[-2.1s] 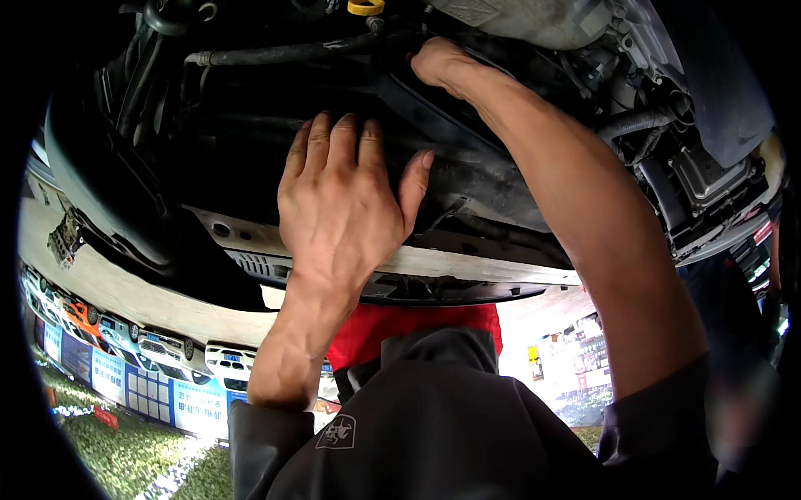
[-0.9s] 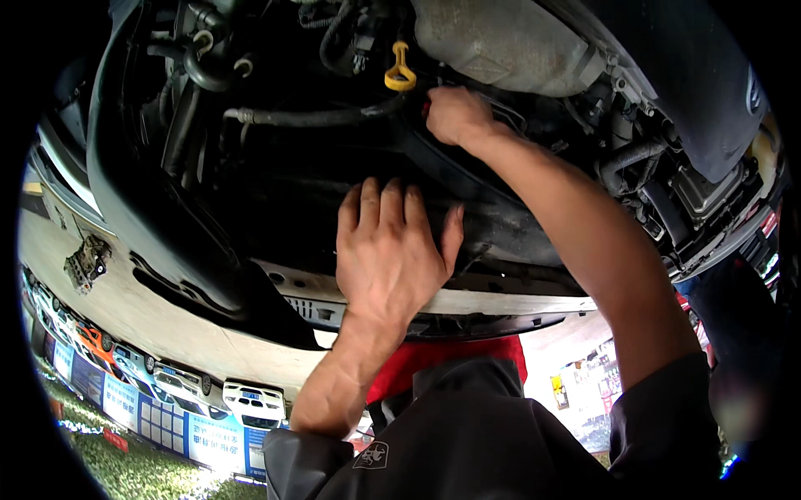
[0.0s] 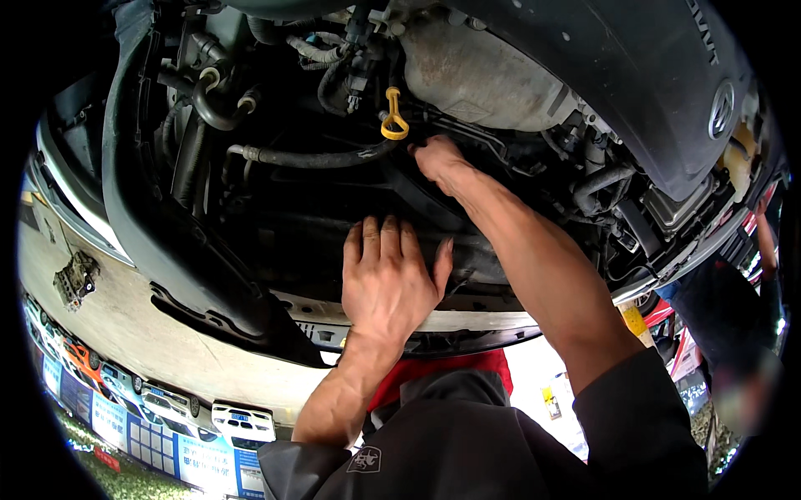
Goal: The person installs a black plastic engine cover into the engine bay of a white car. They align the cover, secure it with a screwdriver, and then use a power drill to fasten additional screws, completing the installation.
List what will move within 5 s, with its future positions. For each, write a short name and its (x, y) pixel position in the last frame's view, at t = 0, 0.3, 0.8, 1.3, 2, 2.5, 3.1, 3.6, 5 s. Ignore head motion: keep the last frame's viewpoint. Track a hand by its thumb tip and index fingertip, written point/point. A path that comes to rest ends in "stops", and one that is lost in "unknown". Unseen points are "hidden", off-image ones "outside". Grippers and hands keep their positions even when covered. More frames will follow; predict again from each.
red-handled pry tool: (412, 149) (420, 156) (407, 150) (408, 149) (415, 146) (416, 149) (502, 199) (523, 289) (422, 369)
left hand: (441, 240)/(404, 223) (438, 241)/(403, 227) (441, 242)/(403, 226) (441, 242)/(403, 224) (444, 242)/(405, 224) (442, 242)/(403, 224) (440, 237)/(403, 218) (437, 227)/(404, 215) (170, 324)/(171, 320)
right hand: (409, 146)/(419, 157) (411, 141)/(418, 157) (409, 146)/(416, 155) (411, 146)/(418, 150) (410, 142)/(418, 164) (414, 137)/(418, 156) (492, 201)/(509, 202) (506, 278)/(515, 278) (415, 324)/(396, 318)

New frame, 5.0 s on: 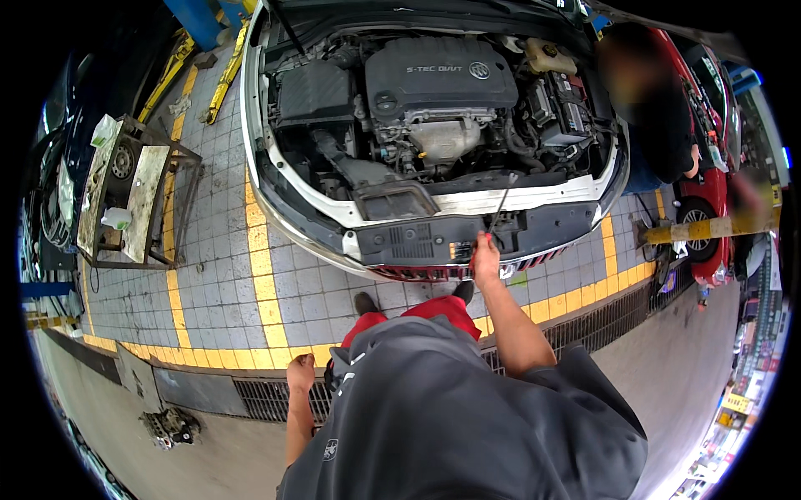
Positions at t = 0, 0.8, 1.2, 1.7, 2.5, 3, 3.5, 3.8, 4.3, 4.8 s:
red-handled pry tool: (491, 229) (476, 234) (457, 240) stops
left hand: (310, 354)/(310, 361) (280, 324)/(281, 327) (280, 271)/(280, 274) (252, 257)/(253, 262) (251, 284)/(254, 291) (247, 287)/(251, 293) (251, 266)/(254, 271) (272, 173)/(278, 182) (312, 148)/(315, 159) (288, 234)/(290, 242)
right hand: (481, 231)/(473, 242) (464, 239)/(473, 250) (487, 230)/(504, 240) (331, 156)/(357, 142) (333, 169)/(349, 172) (337, 172)/(352, 175) (335, 172)/(350, 175) (335, 171)/(350, 172) (374, 151)/(390, 152) (449, 190)/(458, 187)

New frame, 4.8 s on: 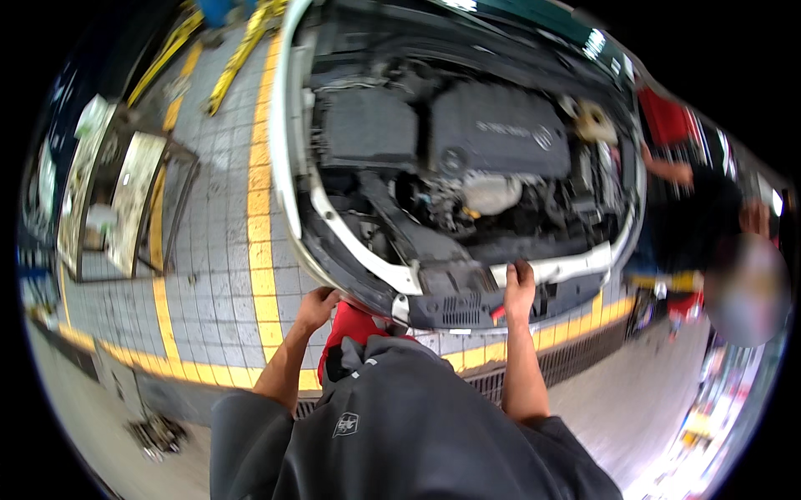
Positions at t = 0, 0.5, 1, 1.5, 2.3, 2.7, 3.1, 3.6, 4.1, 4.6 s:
small silver wrench: hidden hidden hidden (482, 49) (496, 26) (406, 177) (342, 202) (302, 158) (324, 74) (383, 41)
left hand: (336, 290)/(334, 296) (312, 337)/(308, 339) (312, 328)/(308, 329) (320, 382)/(324, 384) (325, 375)/(330, 377) (310, 338)/(311, 339) (294, 282)/(294, 279) (271, 186)/(277, 187) (320, 73)/(324, 76) (370, 61)/(373, 46)
right hand: (511, 266)/(516, 260) (518, 319)/(514, 318) (509, 144)/(514, 142) (486, 60)/(492, 54) (492, 25)/(498, 22) (406, 175)/(401, 183) (341, 203)/(335, 211) (304, 171)/(298, 172) (360, 202)/(359, 209) (390, 327)/(386, 329)

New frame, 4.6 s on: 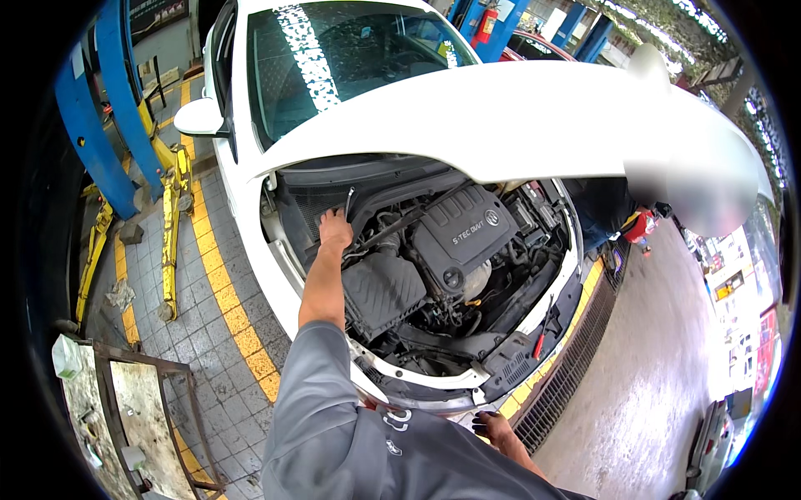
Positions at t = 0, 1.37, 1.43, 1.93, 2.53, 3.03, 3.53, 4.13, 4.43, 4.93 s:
left hand: (348, 225)/(341, 210) (545, 400)/(531, 402) (551, 393)/(537, 395) (599, 348)/(585, 347) (597, 323)/(587, 324) (611, 261)/(603, 263) (618, 217)/(614, 220) (596, 165)/(593, 170) (585, 151)/(583, 157) (584, 147)/(585, 153)
right hand: (479, 412)/(475, 416) (591, 419)/(584, 418) (586, 427)/(579, 428) (566, 455)/(564, 454) (643, 327)/(640, 329) (629, 326)/(629, 326) (628, 270)/(627, 272) (622, 237)/(621, 239) (622, 233)/(621, 235) (614, 218)/(612, 222)

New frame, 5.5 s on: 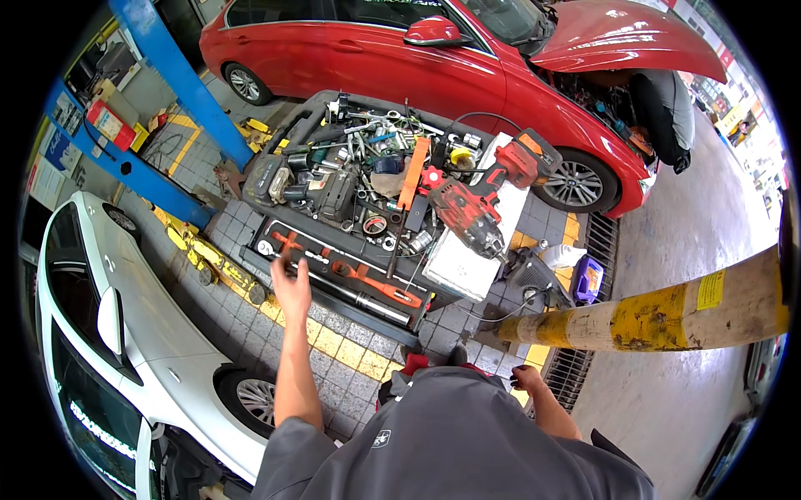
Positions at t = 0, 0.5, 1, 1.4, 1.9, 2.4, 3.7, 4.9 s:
black cordless impact wrench: (325, 194) (317, 191) (306, 176) (282, 246) (447, 300) (495, 305) (544, 339) (535, 402)
tool drawer with socket set: (340, 278) (335, 287) (335, 287) (335, 287) (335, 287) (334, 289) (325, 318) (325, 318)
left hand: (303, 262)/(289, 255) (308, 198)/(324, 169) (288, 192)/(296, 159) (314, 241)/(301, 232) (466, 366)/(413, 304) (372, 330)/(357, 330) (319, 276)/(313, 277) (340, 182)/(337, 178)
right hand: (511, 367)/(510, 370) (523, 375)/(519, 377) (528, 361)/(526, 363) (447, 322)/(449, 290) (437, 354)/(425, 323) (473, 329)/(470, 300) (521, 362)/(524, 344) (521, 414)/(525, 411)

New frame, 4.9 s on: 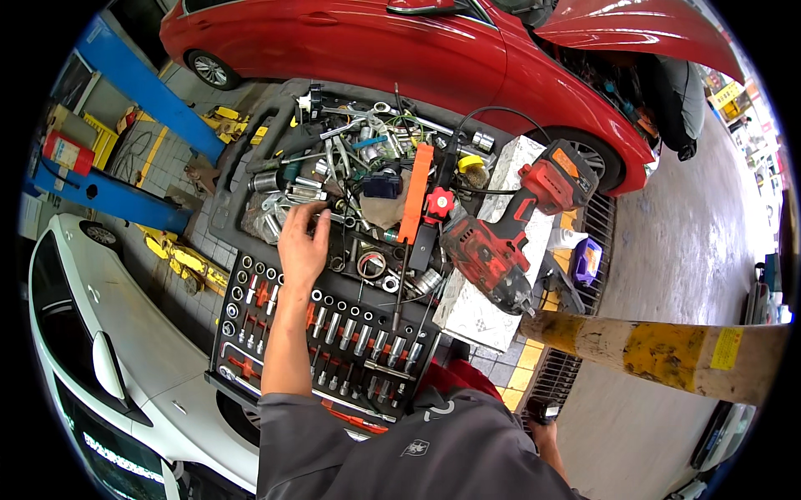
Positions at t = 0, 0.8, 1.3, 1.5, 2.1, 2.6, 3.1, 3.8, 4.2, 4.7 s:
orange plastic trim tool: (416, 192) (416, 192) (416, 192) (415, 193) (412, 196) (357, 142) (322, 177) (359, 217) (297, 195) (355, 215)
left hand: (327, 214)/(322, 208) (381, 234)/(375, 226) (393, 238)/(415, 180) (385, 237)/(413, 176) (378, 224)/(416, 197) (348, 166)/(364, 136) (324, 197)/(326, 167) (342, 238)/(363, 215) (294, 217)/(302, 188) (349, 247)/(359, 215)

